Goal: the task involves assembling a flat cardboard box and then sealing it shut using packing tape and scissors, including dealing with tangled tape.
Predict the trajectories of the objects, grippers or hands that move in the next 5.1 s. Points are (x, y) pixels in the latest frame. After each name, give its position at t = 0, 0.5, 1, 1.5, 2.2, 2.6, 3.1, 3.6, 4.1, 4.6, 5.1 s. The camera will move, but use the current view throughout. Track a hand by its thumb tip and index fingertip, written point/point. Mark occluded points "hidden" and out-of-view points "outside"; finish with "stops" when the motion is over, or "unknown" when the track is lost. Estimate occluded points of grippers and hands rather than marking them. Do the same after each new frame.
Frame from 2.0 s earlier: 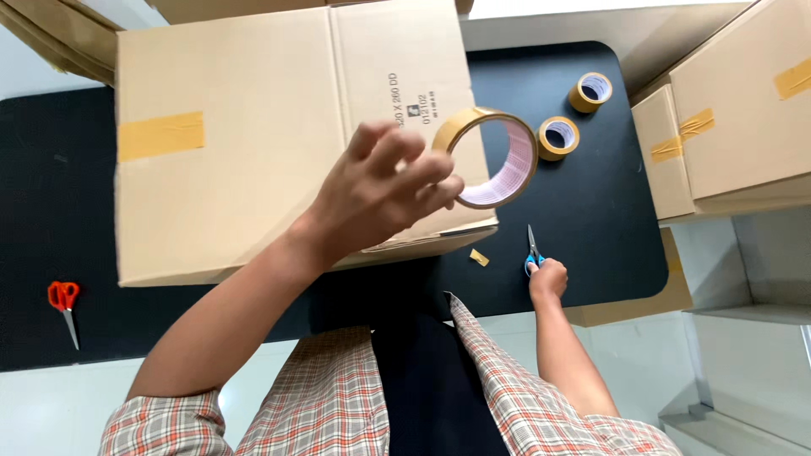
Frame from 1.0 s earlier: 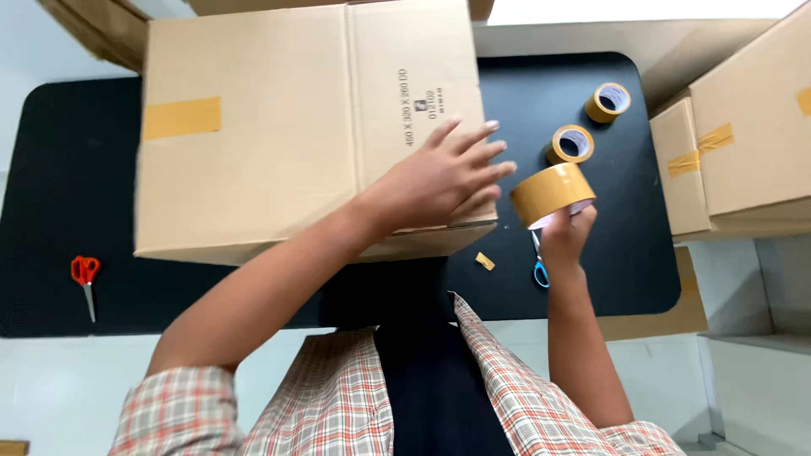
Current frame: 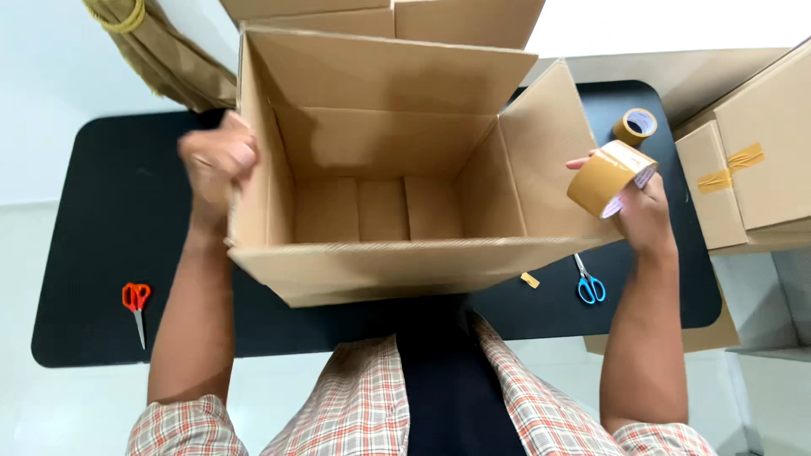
large cardboard box: (399, 177) (420, 169) (419, 171) (426, 168) (432, 159) (429, 157) (434, 168) (438, 163) stops
brown packing tape roll: (611, 180) (584, 193) (552, 194) (543, 204) (581, 180) (626, 97) (531, 96) (485, 118) (473, 141) (486, 156) (467, 173)
left hand: (243, 136)/(230, 195) (327, 109)/(329, 114) (368, 78)/(375, 52) (350, 190)/(329, 141) (288, 207)/(312, 202) (292, 186)/(307, 207) (329, 189)/(327, 151) (419, 203)/(407, 154) (409, 195)/(408, 156) (414, 185)/(412, 152) (415, 179)/(417, 150)
right hand: (609, 163)/(586, 158) (593, 182)/(581, 176) (553, 190)/(518, 186) (532, 195)/(512, 188) (582, 174)/(553, 182) (643, 81)/(608, 81) (547, 76)/(534, 98) (496, 112)/(489, 119) (488, 128)/(470, 143) (479, 162)/(453, 164) (476, 160)/(463, 151)

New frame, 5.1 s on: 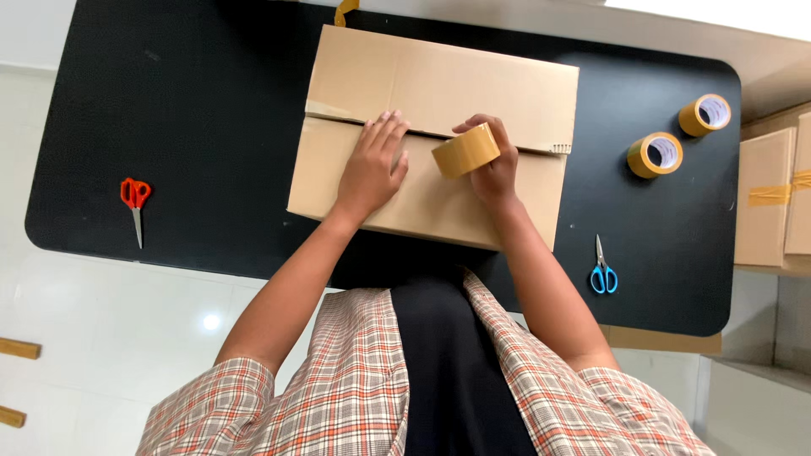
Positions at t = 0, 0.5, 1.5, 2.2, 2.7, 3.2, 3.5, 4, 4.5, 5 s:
left hand: (407, 154)/(410, 123) (450, 163)/(468, 149) (464, 147)/(450, 154) (456, 143)/(451, 145) (455, 143)/(453, 151) (458, 150)/(449, 155) (455, 157)/(452, 152) (452, 157)/(451, 155) (451, 162)/(461, 155) (450, 162)/(461, 159)

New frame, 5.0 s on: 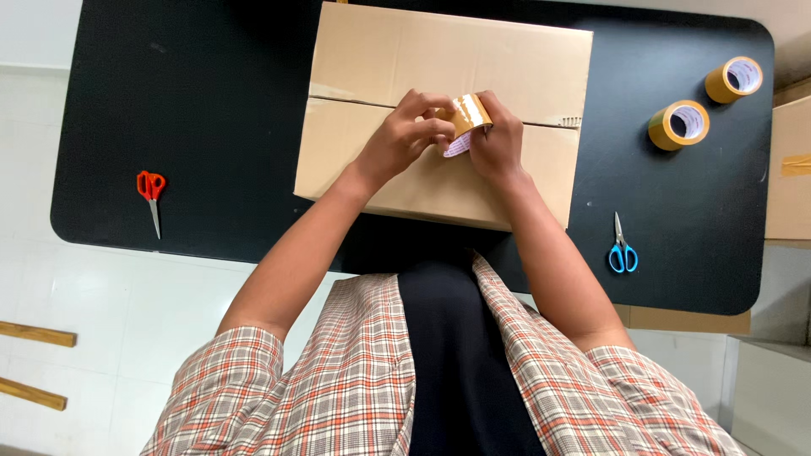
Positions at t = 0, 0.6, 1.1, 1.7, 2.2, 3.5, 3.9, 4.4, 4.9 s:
left hand: (453, 138)/(463, 135) (448, 129)/(452, 140) (450, 137)/(446, 135) (451, 135)/(456, 138) (450, 138)/(454, 141) (450, 136)/(455, 145) (447, 134)/(452, 146) (453, 128)/(453, 143) (449, 126)/(456, 136)
right hand: (483, 121)/(468, 104) (484, 122)/(471, 112) stops

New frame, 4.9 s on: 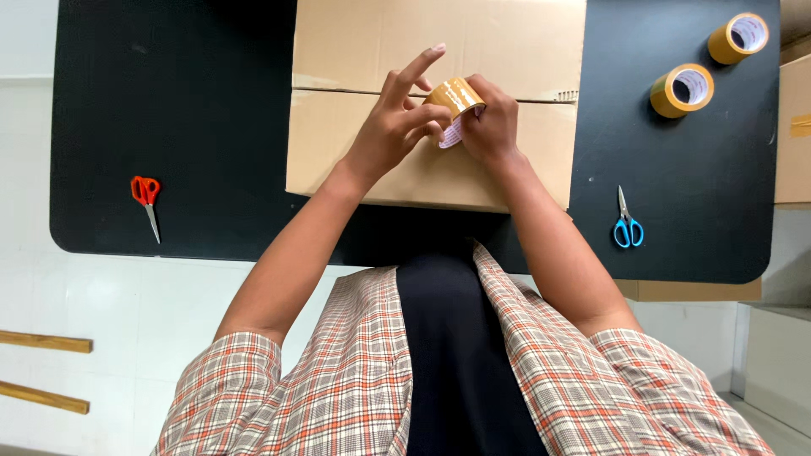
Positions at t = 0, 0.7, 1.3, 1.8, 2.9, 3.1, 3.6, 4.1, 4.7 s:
brown packing tape roll: (455, 109) (455, 112) (456, 111) (456, 113) (452, 126) (453, 125) (449, 129) stops
left hand: (438, 115)/(445, 126) (445, 113)/(441, 136) (443, 115)/(447, 130) (446, 119)/(451, 129) (439, 117)/(448, 115) (444, 125)/(445, 126) (436, 130)/(451, 121) (435, 121)/(461, 116) (430, 118)/(451, 113)
right hand: (469, 105)/(462, 102) (472, 109)/(463, 102) (469, 106)/(471, 110) (475, 109)/(464, 103) (462, 115)/(459, 117) (464, 115)/(457, 115) (467, 118)/(454, 117) (467, 125)/(450, 118) (462, 122)/(461, 123)

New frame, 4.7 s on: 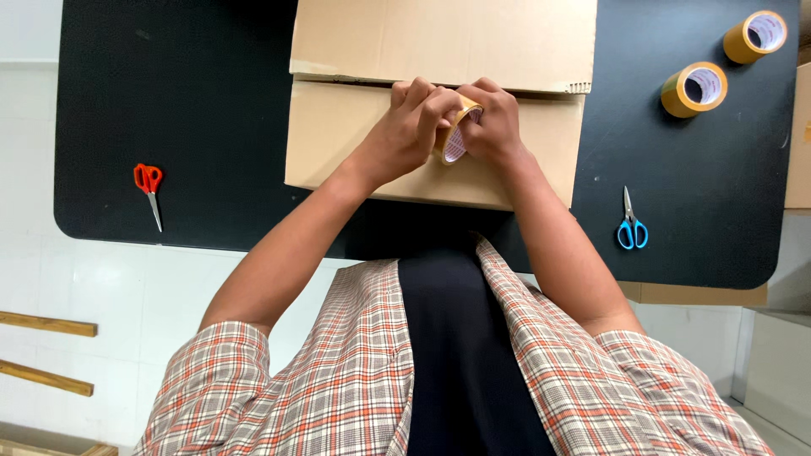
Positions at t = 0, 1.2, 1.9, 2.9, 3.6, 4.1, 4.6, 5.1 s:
brown packing tape roll: (456, 129) (457, 131) (453, 120) (440, 91) (450, 106) (448, 106) (441, 69) (420, 67)
left hand: (434, 113)/(456, 108) (447, 113)/(454, 107) (439, 106)/(438, 103) (395, 46)/(409, 71) (383, 94)/(388, 97) (316, 60)/(308, 76) (317, 52)/(323, 61) (304, 42)/(307, 54)
right hand: (467, 116)/(466, 117) (464, 115)/(467, 122) (466, 112)/(473, 118) (442, 123)/(455, 84) (474, 97)/(462, 89) (467, 99)/(477, 83) (459, 66)/(467, 56) (437, 54)/(441, 69)

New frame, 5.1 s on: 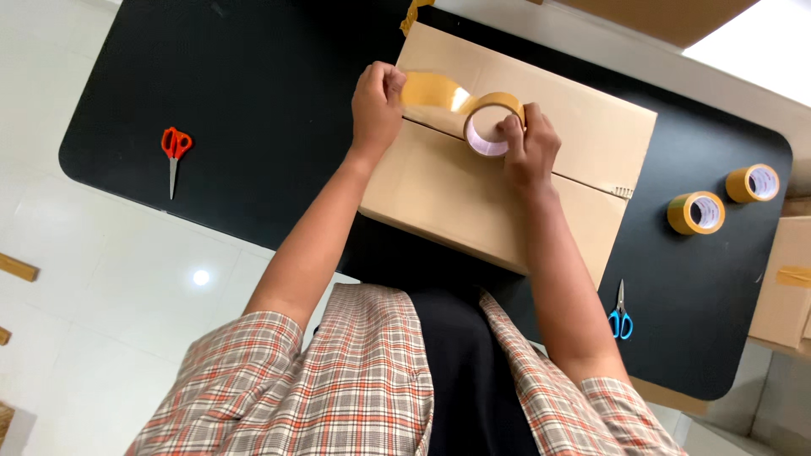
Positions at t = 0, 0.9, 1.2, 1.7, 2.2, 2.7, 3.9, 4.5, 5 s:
large cardboard box: (507, 149) (507, 149) (507, 149) (507, 149) (507, 149) (507, 149) (507, 149) (507, 149) (525, 173)
brown packing tape roll: (494, 124) (500, 137) (524, 160) (535, 154) (552, 154) (548, 167) (487, 87) (488, 86) (495, 113)
left hand: (400, 74)/(397, 83) (391, 79)/(388, 88) (325, 74)/(331, 81) (479, 147)/(471, 122) (469, 151)/(481, 129) (453, 158)/(456, 146) (424, 99)/(427, 116) (419, 84)/(413, 89) (428, 77)/(401, 87)
right hand: (514, 119)/(511, 131) (492, 152)/(511, 124) (525, 169)/(536, 140) (544, 159)/(548, 136) (588, 129)/(579, 160) (576, 149)/(571, 169) (520, 44)/(532, 81) (540, 46)/(523, 79) (554, 83)/(515, 119)

